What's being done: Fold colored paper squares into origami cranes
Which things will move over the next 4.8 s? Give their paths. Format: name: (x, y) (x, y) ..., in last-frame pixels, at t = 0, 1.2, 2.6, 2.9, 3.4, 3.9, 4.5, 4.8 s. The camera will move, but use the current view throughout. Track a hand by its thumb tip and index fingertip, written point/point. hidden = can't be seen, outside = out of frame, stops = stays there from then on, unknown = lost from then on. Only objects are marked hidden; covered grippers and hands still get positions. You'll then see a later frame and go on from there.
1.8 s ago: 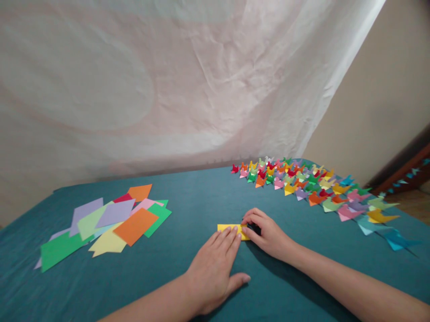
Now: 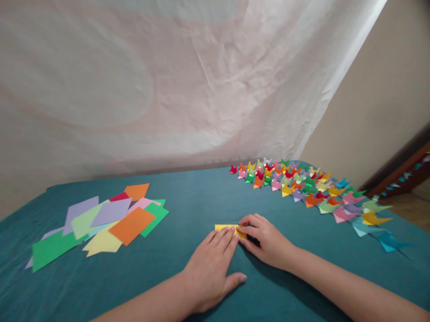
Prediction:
yellow origami paper: (231, 231) (231, 232) (230, 234) (230, 233) (233, 233) (231, 233) (234, 236) (235, 240)
left hand: (248, 278)/(243, 238) (236, 267)/(232, 238) (225, 261)/(217, 248) (225, 259)/(215, 251) (224, 244)/(222, 239) (226, 242)/(227, 225) (225, 240)/(233, 231) (227, 241)/(236, 232)
right hand: (243, 239)/(237, 236) (239, 249)/(229, 244) (251, 245)/(245, 248) (250, 243)/(245, 248) (251, 231)/(246, 240) (245, 235)/(239, 223) (247, 235)/(241, 233) (247, 239)/(239, 239)

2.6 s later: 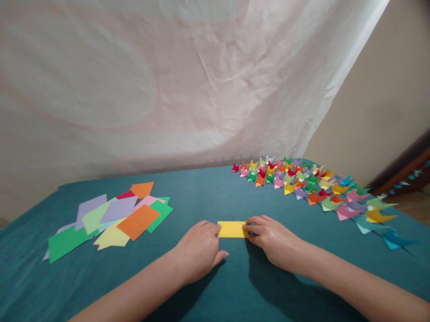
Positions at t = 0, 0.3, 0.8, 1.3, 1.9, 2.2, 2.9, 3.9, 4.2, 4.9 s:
left hand: (227, 256)/(220, 244) (227, 253)/(217, 246) (227, 239)/(224, 235) (228, 238)/(230, 222) (227, 236)/(235, 227) (229, 237)/(237, 228) (229, 232)/(237, 229) (220, 230)/(225, 231) (233, 242)/(229, 235) (225, 226)/(227, 225)
right hand: (252, 241)/(247, 243) (252, 239)/(247, 243) (252, 227)/(247, 236) (247, 231)/(241, 219) (248, 231)/(243, 229) (248, 235)/(240, 234) (248, 239)/(237, 228) (250, 226)/(241, 228) (251, 232)/(244, 234) (245, 220)/(246, 228)

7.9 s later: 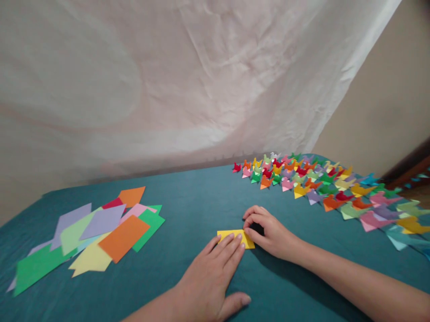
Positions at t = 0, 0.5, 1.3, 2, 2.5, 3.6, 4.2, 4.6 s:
right hand: (249, 230)/(246, 232) (247, 231)/(244, 232) (247, 234)/(243, 237) (247, 259)/(232, 254) (250, 256)/(240, 258) (263, 254)/(254, 256) (261, 251)/(247, 255) (240, 249)/(234, 231)

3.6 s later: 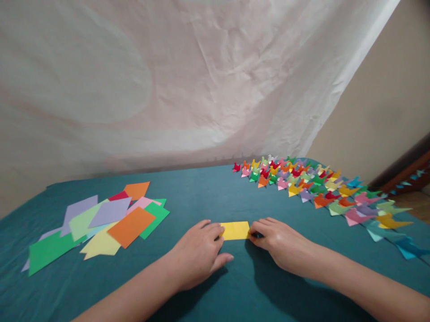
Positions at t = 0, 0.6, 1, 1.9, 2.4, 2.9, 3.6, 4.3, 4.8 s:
yellow origami paper: (235, 231) (233, 231) (232, 231) (228, 215) (227, 220) (226, 222) (226, 221) (227, 220) (228, 217)
left hand: (232, 260)/(226, 246) (221, 248)/(220, 248) (221, 243)/(222, 236) (225, 216)/(227, 208) (225, 211)/(228, 209) (225, 213)/(229, 211) (222, 214)/(227, 208) (226, 217)/(228, 212) (227, 216)/(228, 212)
right hand: (259, 241)/(251, 244) (258, 238)/(245, 242) (240, 237)/(234, 223) (230, 219)/(234, 224) (239, 211)/(240, 204) (236, 215)/(234, 209) (237, 219)/(235, 209) (236, 215)/(234, 211) (237, 213)/(235, 209)

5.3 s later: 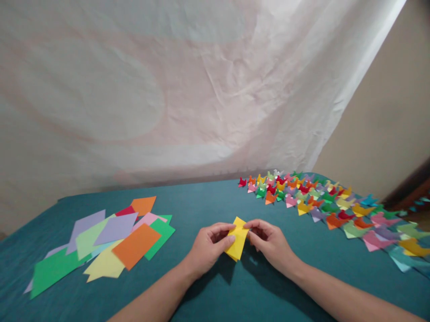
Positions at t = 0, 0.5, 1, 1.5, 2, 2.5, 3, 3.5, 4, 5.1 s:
yellow origami paper: (237, 239) (237, 239) (237, 239) (235, 239) (234, 240) (236, 244) (237, 241) (239, 243) (240, 249) (239, 244)
left hand: (238, 239)/(238, 230) (237, 238)/(238, 235) (236, 234)/(236, 236) (234, 230)/(234, 232) (234, 232)/(234, 229) (237, 236)/(238, 234) (239, 238)/(238, 242) (240, 241)/(238, 249) (240, 243)/(238, 253) (239, 236)/(237, 247)
right hand: (246, 232)/(244, 230) (246, 233)/(243, 233) (245, 237)/(242, 239) (247, 234)/(245, 240) (244, 239)/(245, 233) (243, 238)/(243, 244) (245, 237)/(246, 245) (245, 239)/(246, 244) (245, 240)/(245, 247) (241, 243)/(250, 253)

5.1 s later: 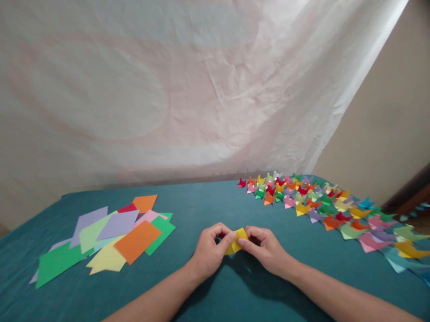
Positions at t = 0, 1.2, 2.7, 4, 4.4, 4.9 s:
yellow origami paper: (237, 241) (237, 229) (239, 230) (239, 231) (239, 235) (238, 234)
left hand: (237, 233)/(235, 244) (230, 228)/(234, 223) (235, 237)/(242, 226) (239, 243)/(244, 229) (239, 240)/(241, 237) (238, 239)/(238, 239)
right hand: (239, 240)/(247, 250) (245, 225)/(245, 234) (245, 229)/(242, 234) (245, 231)/(239, 234) (243, 236)/(236, 235) (242, 240)/(234, 237)

